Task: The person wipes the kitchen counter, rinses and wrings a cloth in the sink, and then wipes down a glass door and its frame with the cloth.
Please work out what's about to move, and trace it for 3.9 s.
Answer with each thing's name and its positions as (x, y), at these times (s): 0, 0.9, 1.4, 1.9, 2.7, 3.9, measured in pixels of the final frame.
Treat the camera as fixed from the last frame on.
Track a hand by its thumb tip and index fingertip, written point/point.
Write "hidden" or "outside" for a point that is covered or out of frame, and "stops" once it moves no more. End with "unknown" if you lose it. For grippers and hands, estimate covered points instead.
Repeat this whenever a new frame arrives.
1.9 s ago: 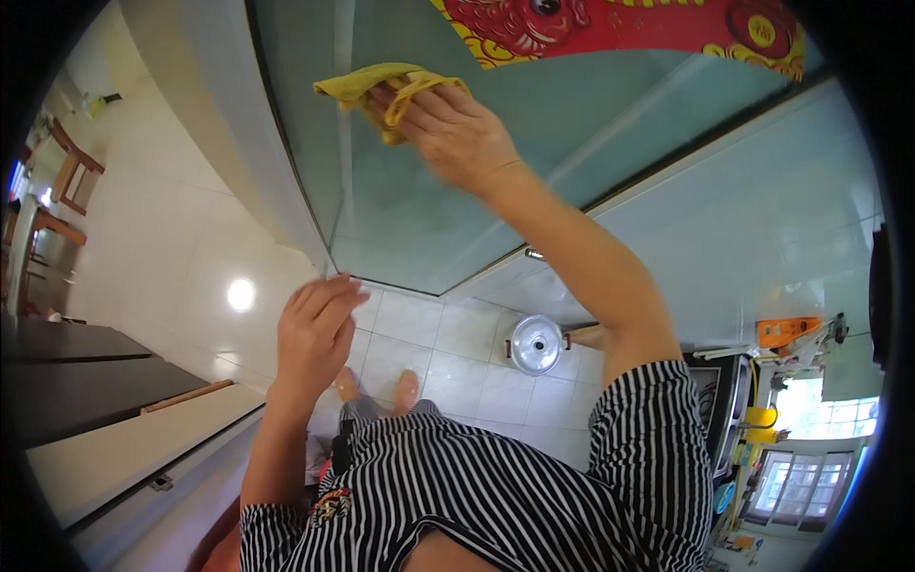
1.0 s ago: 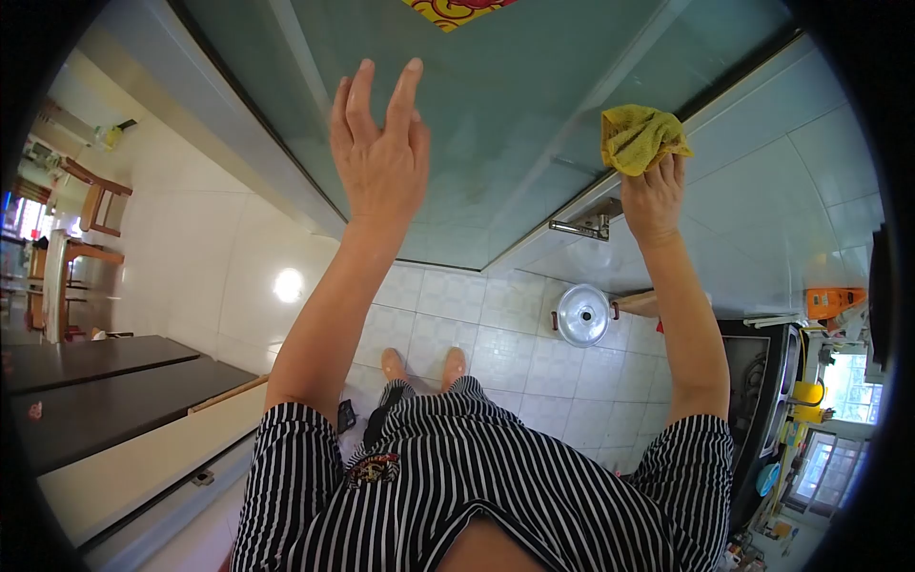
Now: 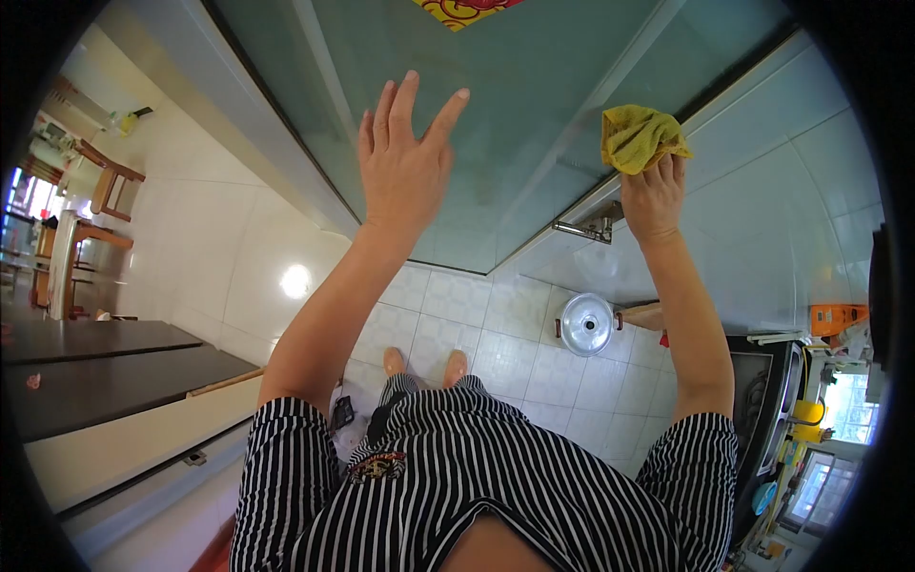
yellow cleaning cloth: (642, 137) (497, 92) (399, 118) (640, 181) (664, 184) (679, 205)
left hand: (430, 130)/(456, 84) (274, 70)/(247, 30) (290, 61)/(262, 19) (313, 23)/outside unknown
right hand: (628, 160)/(625, 132) (498, 105)/(490, 77) (403, 134)/(409, 107) (617, 151)/(666, 181) (644, 148)/(698, 187) (667, 197)/(679, 203)

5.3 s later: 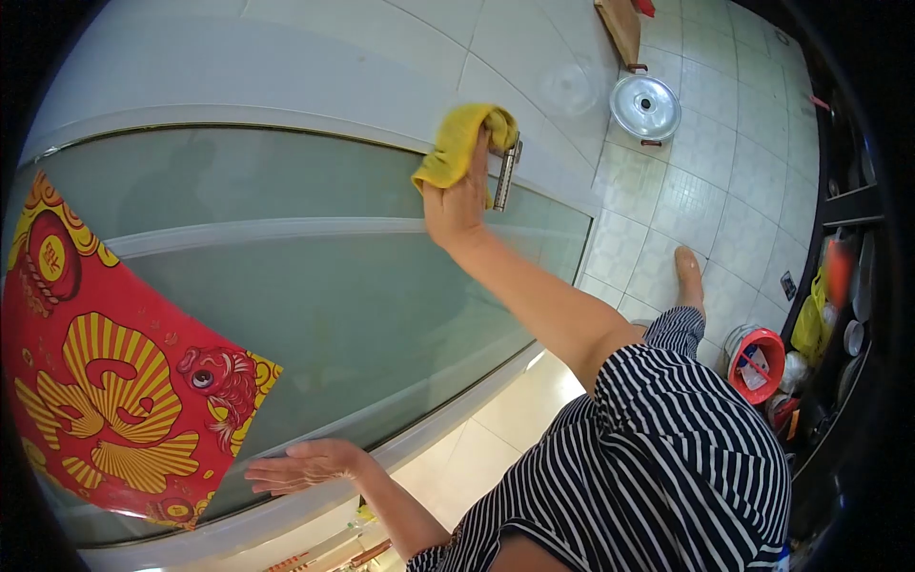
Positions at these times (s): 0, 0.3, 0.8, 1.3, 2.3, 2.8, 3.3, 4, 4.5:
yellow cleaning cloth: (460, 144) (391, 196) (534, 144) (466, 112) (501, 122) (519, 106) (555, 143) (587, 173) (553, 176)
left hand: (288, 449)/(248, 462) (288, 449)/(249, 460) (289, 446)/(249, 460) (291, 444)/(251, 459) (377, 385)/(338, 410) (476, 300)/(451, 306) (490, 314)/(474, 322) unknown
right hand: (409, 163)/(438, 110) (423, 221)/(412, 186) (520, 160)/(521, 144) (472, 113)/(445, 96) (495, 117)/(479, 117) (508, 82)/(489, 81) (540, 139)/(520, 126) (583, 173)/(578, 177) (544, 183)/(537, 176)

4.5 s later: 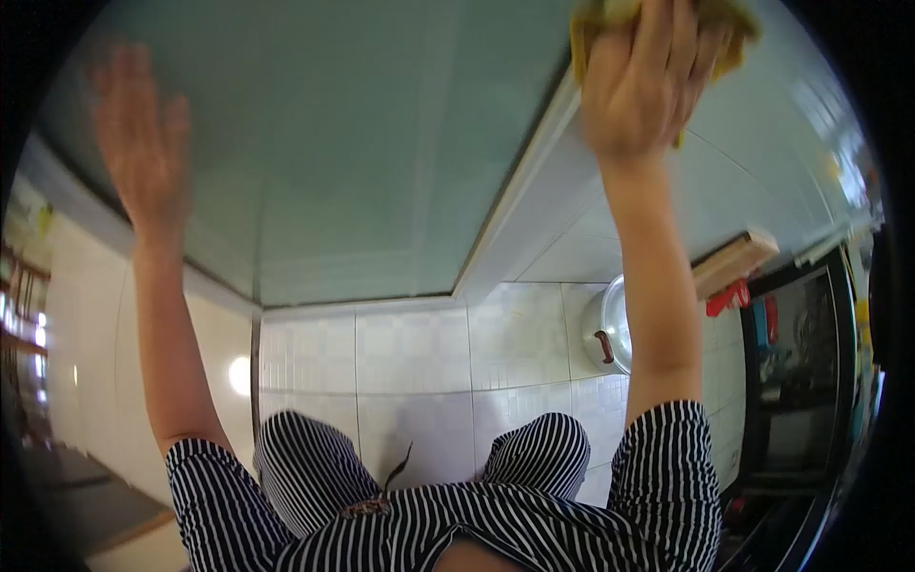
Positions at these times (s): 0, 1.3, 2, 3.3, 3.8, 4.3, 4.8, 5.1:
yellow cleaning cloth: (650, 40) outside (476, 173) (468, 80) (460, 256) (417, 225) (349, 178) hidden
left hand: (174, 106)/(144, 54) (268, 426)/(267, 421) (394, 389)/(402, 373) (403, 389)/(412, 363) (402, 397)/(411, 372) (409, 388)/(417, 366) (392, 355)/(400, 332) (387, 338)/(394, 313)
right hand: (616, 26)/outside outside (478, 192)/(465, 158) (462, 50)/outside (471, 261)/(459, 247) unknown

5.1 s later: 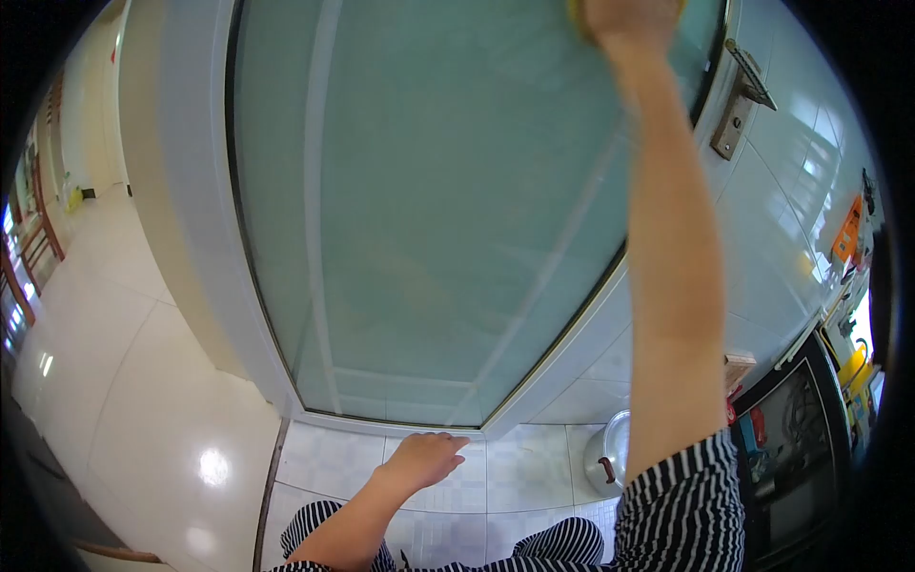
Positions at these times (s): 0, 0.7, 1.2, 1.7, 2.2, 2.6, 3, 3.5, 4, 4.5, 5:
yellow cleaning cloth: (583, 19) (343, 202) (293, 275) (361, 83) (282, 329) (258, 275) (270, 298) (263, 292) (290, 251) (287, 250) (337, 72)
left hand: (459, 461)/(463, 441) (446, 483)/(450, 463) (453, 482)/(456, 463) (456, 484)/(456, 469) (442, 497)/(441, 483) (428, 509)/(430, 491) (437, 502)/(437, 488) (443, 497)/(439, 485) (445, 499)/(442, 487) (440, 500)/(439, 487) (438, 500)/(435, 491)
right hand: outside (385, 221)/(357, 210) (325, 291)/(292, 275) (313, 43)/(310, 20) (313, 339)/(293, 322) (279, 301)/(269, 295) (285, 315)/(268, 306) (285, 319)/(277, 314) (287, 278)/(258, 267) (288, 278)/(261, 271) (302, 11)/outside

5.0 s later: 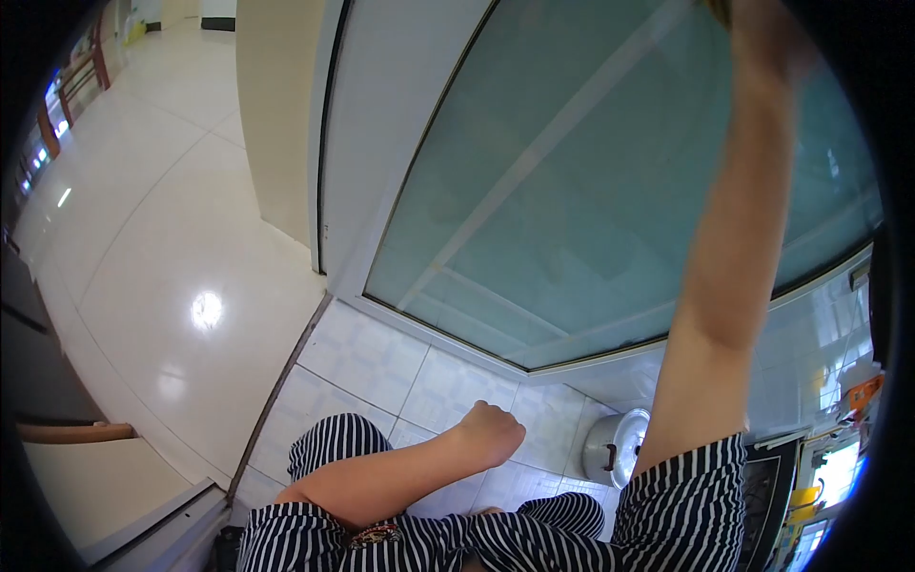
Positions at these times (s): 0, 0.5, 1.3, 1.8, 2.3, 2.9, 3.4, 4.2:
yellow cleaning cloth: (718, 10) (447, 224) (609, 282) (602, 281) (601, 281) (756, 114) (573, 102) (432, 311)
left hand: (504, 449)/(503, 437) (505, 453)/(511, 434) (607, 231)/(651, 204) (615, 193)/(675, 174) (612, 195)/(665, 172) (480, 236)/(437, 176) (456, 236)/(418, 165) (352, 202)/(325, 162)

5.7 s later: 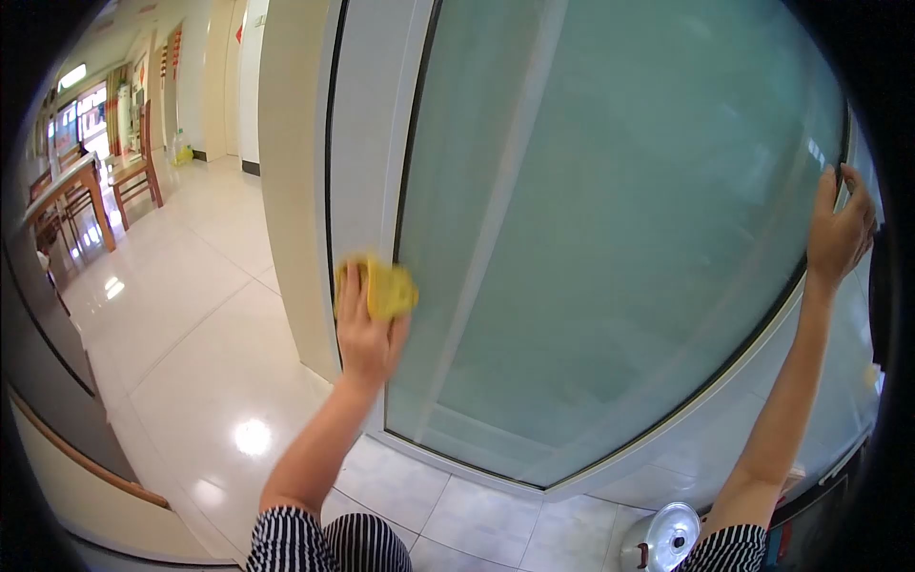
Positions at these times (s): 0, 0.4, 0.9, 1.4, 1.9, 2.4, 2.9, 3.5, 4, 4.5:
yellow cleaning cloth: (379, 289) (380, 212) (391, 75) (394, 155) (411, 252) (371, 357) (354, 391) (354, 419) (374, 436) (344, 403)
left hand: (397, 296)/(387, 265) outside (415, 78)/(408, 44) (414, 181)/(406, 142) (414, 184)/(407, 161) (391, 364)/(379, 348) (375, 395)/(364, 380) (355, 414)/(352, 410) (370, 431)/(373, 427) (344, 409)/(341, 403)

